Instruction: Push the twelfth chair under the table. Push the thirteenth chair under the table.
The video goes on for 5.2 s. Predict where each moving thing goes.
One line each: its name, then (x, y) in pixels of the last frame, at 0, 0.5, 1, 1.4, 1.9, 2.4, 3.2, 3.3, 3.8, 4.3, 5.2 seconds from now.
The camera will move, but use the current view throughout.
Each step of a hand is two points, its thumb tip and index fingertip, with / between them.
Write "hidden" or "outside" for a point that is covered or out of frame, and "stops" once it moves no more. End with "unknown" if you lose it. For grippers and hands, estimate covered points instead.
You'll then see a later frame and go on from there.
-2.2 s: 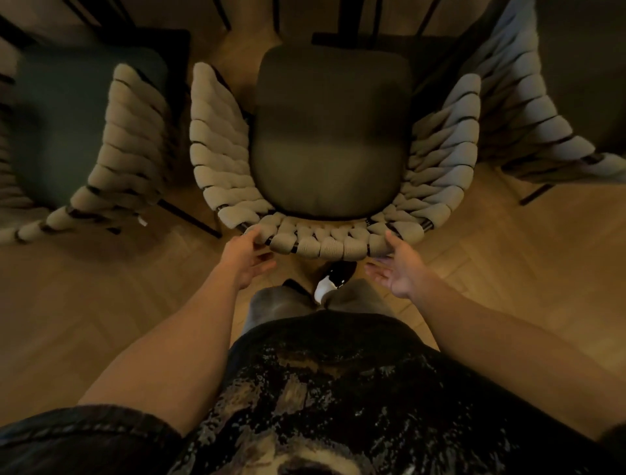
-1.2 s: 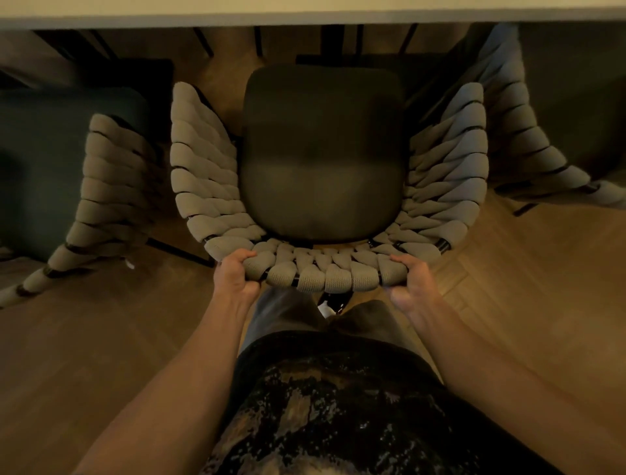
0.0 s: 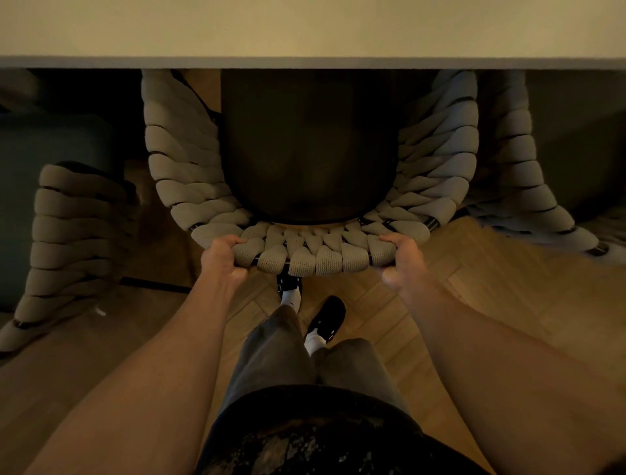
woven-back chair with olive seat: (311, 157) (310, 157) (313, 153) (305, 145) stops
woven-back chair with green seat: (47, 225) (47, 225) (47, 225) (47, 225) (47, 225) (47, 225) (47, 225) (47, 225) (47, 225) (47, 225) (29, 235)
left hand: (250, 245)/(240, 238) (246, 243)/(235, 232) (241, 234)/(239, 236) (247, 332)/(246, 328) (190, 438)/(194, 431) outside outside outside outside outside outside
right hand: (375, 240)/(380, 237) (371, 238)/(381, 235) (381, 235)/(381, 238) (346, 318)/(347, 310) (290, 383)/(289, 381) (152, 469)/(156, 456) outside outside outside outside outside

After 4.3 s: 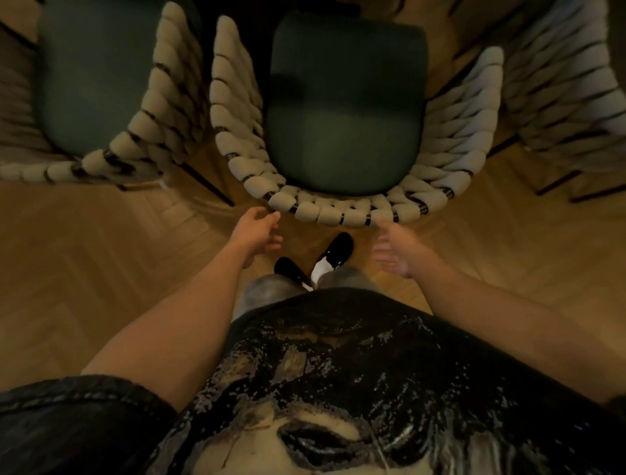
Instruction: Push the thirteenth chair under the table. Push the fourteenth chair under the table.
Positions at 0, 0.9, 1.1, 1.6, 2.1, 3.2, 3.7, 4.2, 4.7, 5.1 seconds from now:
woven-back chair with green seat: (346, 127) (344, 130) (344, 122) (351, 83) (355, 65) (357, 68) (351, 64) stops
left hand: (277, 214)/(266, 209) (285, 193)/(267, 192) (280, 175)/(261, 170) (285, 130)/(268, 127) (298, 95)/(278, 94) (296, 101)/(282, 102) (289, 110)/(289, 114) (240, 218)/(243, 218) (157, 291)/(162, 292) (87, 318)/(97, 316)
right hand: (374, 223)/(374, 239) (399, 201)/(393, 203) (398, 194)/(395, 190) (404, 152)/(403, 152) (412, 117)/(410, 121) (410, 113)/(406, 120) (391, 132)/(398, 139) (326, 194)/(326, 194) (231, 235)/(234, 229) (142, 249)/(148, 245)

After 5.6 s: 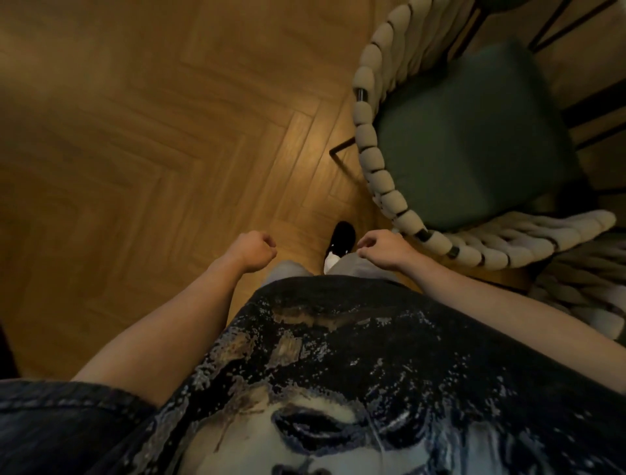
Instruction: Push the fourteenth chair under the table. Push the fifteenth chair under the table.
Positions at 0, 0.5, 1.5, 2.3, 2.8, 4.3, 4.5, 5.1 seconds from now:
woven-back chair with green seat: (465, 152) (465, 152) (447, 157) (473, 142) (501, 141) (527, 144) stops
left hand: (274, 249)/(273, 248) (291, 176)/(293, 177) (383, 111)/(376, 120) (402, 95)/(402, 87) (446, 94)/(448, 92) (393, 94)/(395, 97) (357, 87)/(356, 93) (288, 5)/(289, 13)
right hand: (358, 250)/(357, 247) (359, 198)/(357, 197) (425, 215)/(408, 218) (440, 200)/(437, 206) (483, 192)/(484, 195) (437, 175)/(433, 178) (415, 161)/(412, 166) (368, 47)/(368, 53)

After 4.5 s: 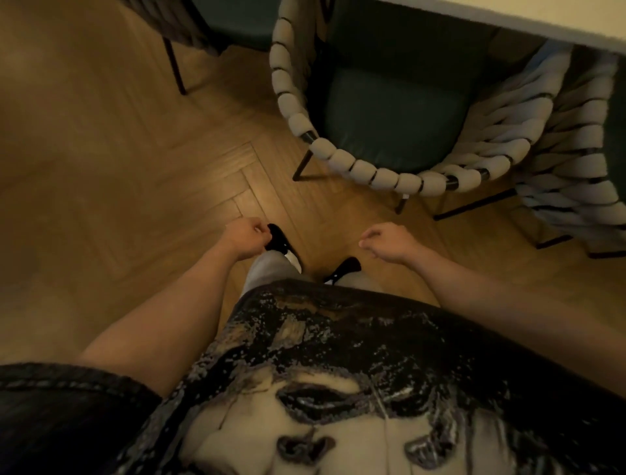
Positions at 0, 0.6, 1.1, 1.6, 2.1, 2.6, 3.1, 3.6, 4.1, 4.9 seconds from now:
woven-back chair with green seat: (220, 20) (220, 20) (220, 20) (220, 20) (220, 20) (220, 20) (220, 20) (220, 20) (220, 20) outside
left hand: (267, 236)/(269, 237) (163, 236)/(169, 237) (88, 189)/(93, 191) (4, 94)/(7, 96) outside outside outside outside outside outside
right hand: (358, 241)/(358, 240) (245, 205)/(248, 206) (160, 131)/(165, 134) (73, 36)/(78, 38) outside outside outside outside outside outside

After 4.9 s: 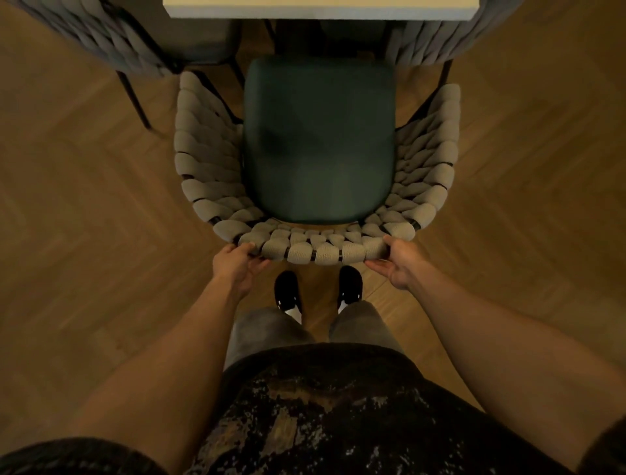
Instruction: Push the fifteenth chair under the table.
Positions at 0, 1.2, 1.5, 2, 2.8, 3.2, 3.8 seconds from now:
woven-back chair with green seat: (319, 159) (317, 177) (314, 182) (314, 178) (321, 154) stops
left hand: (253, 246)/(246, 242) (247, 263)/(243, 266) (243, 267)/(238, 268) (243, 263)/(238, 264) (246, 222)/(243, 227) (249, 213)/(231, 222) (245, 220)/(231, 218)
right hand: (380, 239)/(379, 243) (379, 266)/(376, 268) (376, 270)/(373, 272) (374, 265)/(373, 267) (376, 230)/(376, 235) stops

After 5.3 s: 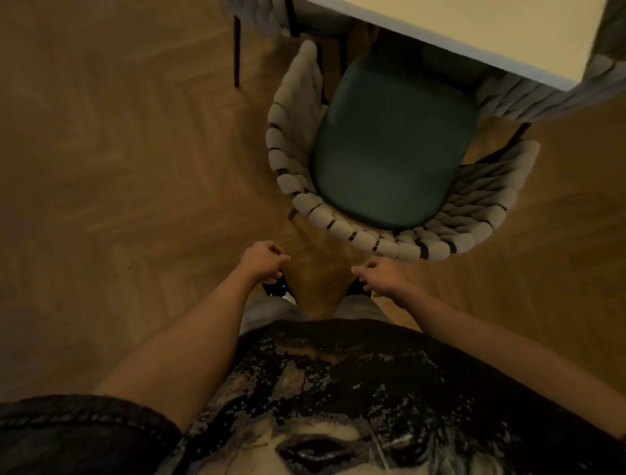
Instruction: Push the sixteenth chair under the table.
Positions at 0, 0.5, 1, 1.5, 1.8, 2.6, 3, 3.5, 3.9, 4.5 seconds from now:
left hand: (287, 257)/(285, 256) (189, 268)/(189, 271) (113, 238)/(113, 242) (46, 140)/(48, 146) (15, 78)/(18, 83) outside outside outside outside outside
right hand: (351, 266)/(356, 276) (256, 252)/(261, 258) (181, 199)/(189, 204) (113, 106)/(133, 113) (80, 47)/(105, 61) outside outside outside outside outside

